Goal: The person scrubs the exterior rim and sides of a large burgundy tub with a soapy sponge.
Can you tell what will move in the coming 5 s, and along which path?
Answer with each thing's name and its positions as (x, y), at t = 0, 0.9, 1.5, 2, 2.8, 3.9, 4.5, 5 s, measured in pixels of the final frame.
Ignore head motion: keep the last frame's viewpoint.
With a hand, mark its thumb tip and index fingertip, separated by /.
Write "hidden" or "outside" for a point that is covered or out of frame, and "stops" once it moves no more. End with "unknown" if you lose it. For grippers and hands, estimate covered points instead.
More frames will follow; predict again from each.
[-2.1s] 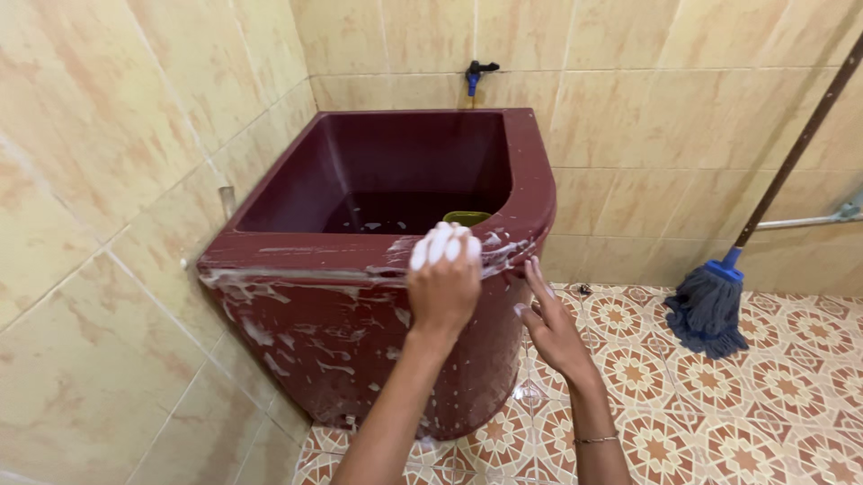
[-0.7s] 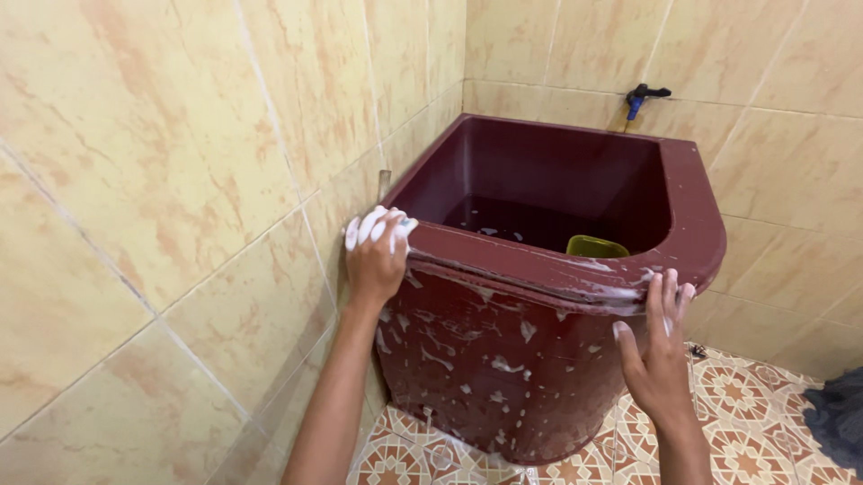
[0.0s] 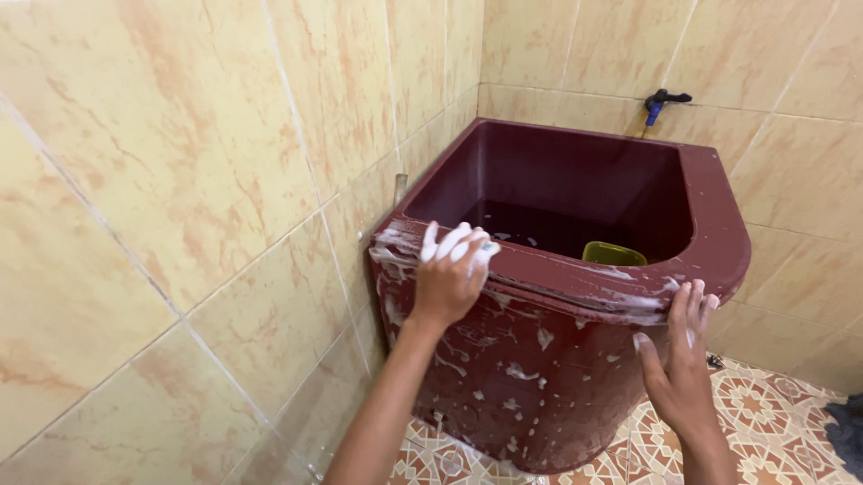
soapy yellow and blue-green sponge: (469, 248) (470, 246) (563, 264) (591, 290) (598, 282) (716, 287) stops
left hand: (478, 249)/(483, 238) (478, 242)/(478, 230) (574, 266)/(567, 247) (546, 233)/(552, 214) (524, 247)/(530, 236) (520, 249)/(523, 240) stops
right hand: (638, 336)/(688, 285) (640, 335)/(686, 283) (656, 336)/(694, 282) (644, 326)/(666, 278) (570, 300)/(583, 268) (698, 302)/(741, 280) (708, 301)/(734, 287) (720, 296)/(740, 280)

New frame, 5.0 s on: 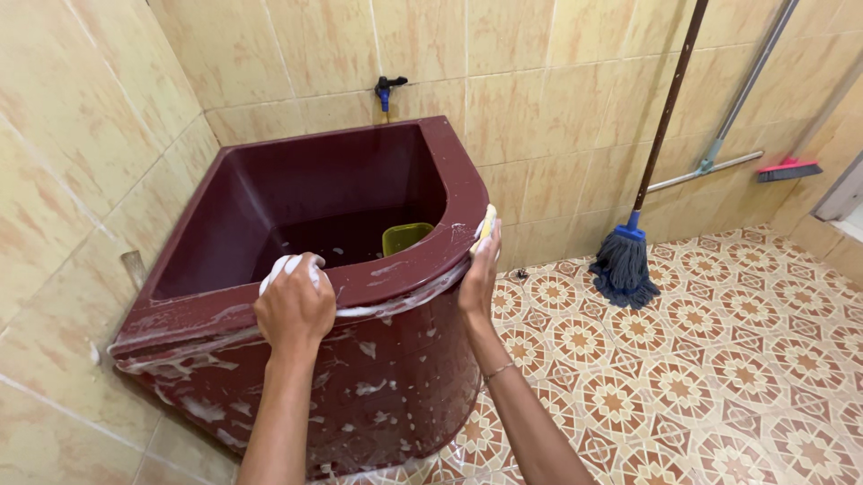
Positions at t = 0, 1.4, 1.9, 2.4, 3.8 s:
soapy yellow and blue-green sponge: (485, 229) (455, 237) (442, 236) (458, 213) (444, 234)
right hand: (489, 238)/(499, 217) (452, 255)/(453, 225) (437, 245)/(433, 218) (462, 216)/(452, 198) (449, 240)/(436, 224)

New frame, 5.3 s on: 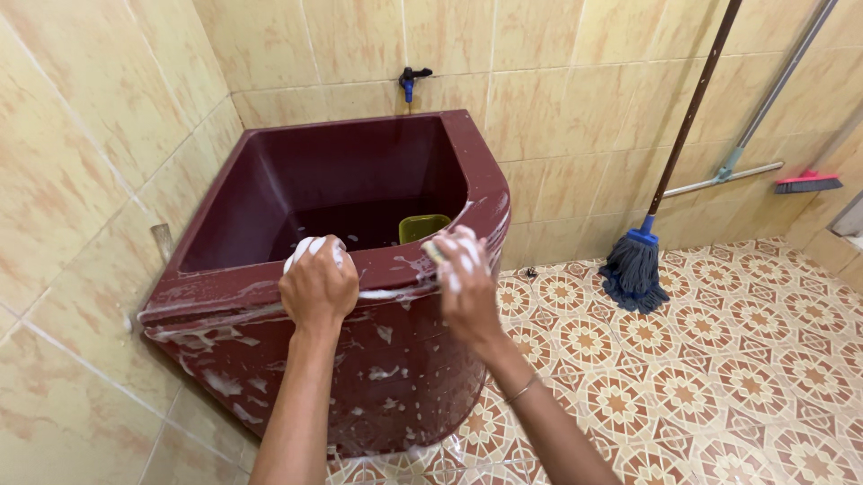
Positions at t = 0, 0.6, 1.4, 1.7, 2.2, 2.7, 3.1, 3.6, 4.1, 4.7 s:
soapy yellow and blue-green sponge: (444, 252) (483, 253) (494, 263) (509, 233) (501, 254) (490, 256) (498, 240) (509, 221) (513, 205) (513, 197)
right hand: (446, 262)/(435, 239) (472, 270)/(497, 240) (482, 275)/(506, 253) (508, 238)/(511, 224) (498, 265)/(509, 248) (474, 271)/(504, 246) (486, 262)/(507, 243) (506, 233)/(517, 215) (511, 210)/(518, 193) (513, 200)/(515, 183)

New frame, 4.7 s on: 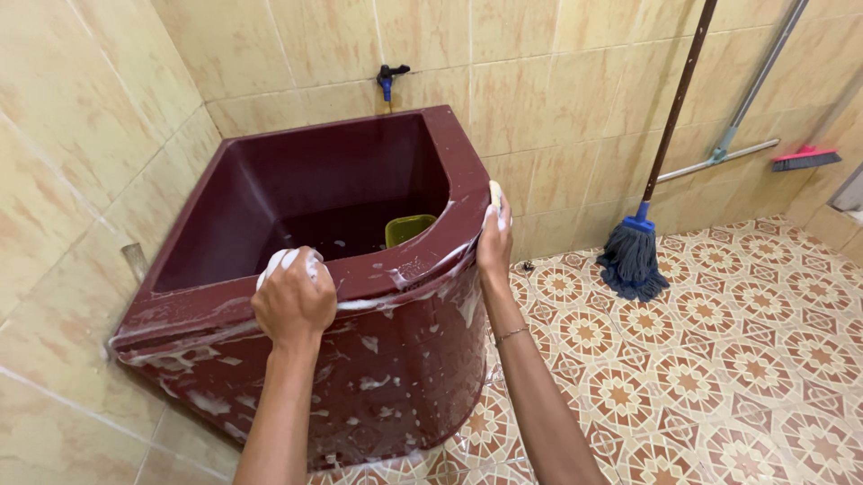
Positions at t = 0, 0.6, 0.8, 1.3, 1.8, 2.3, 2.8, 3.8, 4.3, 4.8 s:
soapy yellow and blue-green sponge: (495, 198) (479, 200) (466, 215) (458, 205) (404, 261) (478, 224) (438, 272) (459, 273) (485, 260) (478, 290)
right hand: (494, 201)/(498, 183) (477, 201)/(481, 180) (460, 224)/(468, 200) (456, 208)/(458, 189) (398, 273)/(399, 249) (478, 238)/(489, 205) (428, 289)/(456, 252) (439, 286)/(478, 259) (476, 275)/(494, 254) (467, 303)/(490, 283)

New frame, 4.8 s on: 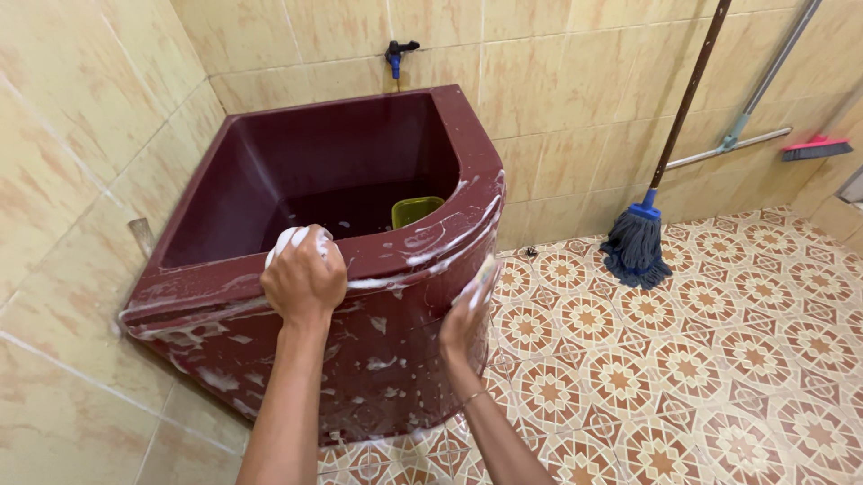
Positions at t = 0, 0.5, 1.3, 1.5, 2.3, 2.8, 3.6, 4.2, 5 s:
soapy yellow and blue-green sponge: (485, 272) (435, 276) (394, 262) (430, 227) (410, 264) (413, 258) (397, 262) (399, 258) (389, 265)
left hand: (321, 244)/(323, 242) (321, 245)/(322, 242) (318, 245)/(323, 245) (319, 243)/(323, 244) (321, 245)/(318, 232) (424, 251)/(402, 227) (411, 271)/(402, 238) (392, 258)/(401, 243) (412, 268)/(397, 238)
right hand: (474, 284)/(497, 265) (421, 291)/(453, 257) (391, 268)/(386, 240) (431, 224)/(424, 216) (451, 210)/(436, 205) (452, 225)/(438, 216) stops

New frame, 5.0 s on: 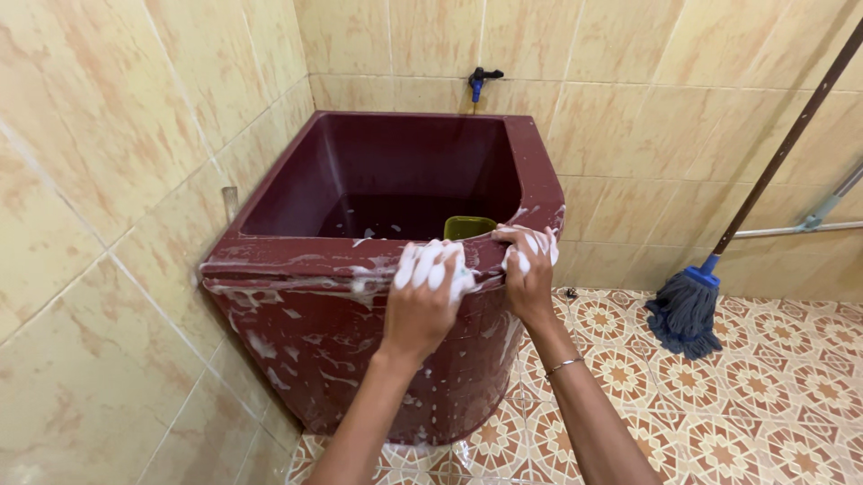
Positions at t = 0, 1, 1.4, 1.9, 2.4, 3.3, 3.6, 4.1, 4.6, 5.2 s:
soapy yellow and blue-green sponge: (444, 272) (398, 270) (341, 258) (301, 262) (307, 257) (282, 277) (251, 280) (261, 308) (261, 304) (251, 275)
left hand: (467, 278)/(458, 248) (418, 271)/(407, 249) (351, 248)/(346, 238) (306, 257)/(307, 238) (311, 250)/(310, 235) (303, 286)/(278, 260) (276, 290)/(229, 272) (293, 306)/(251, 294) (286, 304)/(245, 292) (285, 275)/(256, 252)
right hand: (513, 249)/(497, 237) (515, 248)/(500, 234) (479, 259)/(467, 248) (481, 255)/(472, 244) (484, 256)/(476, 247) stops

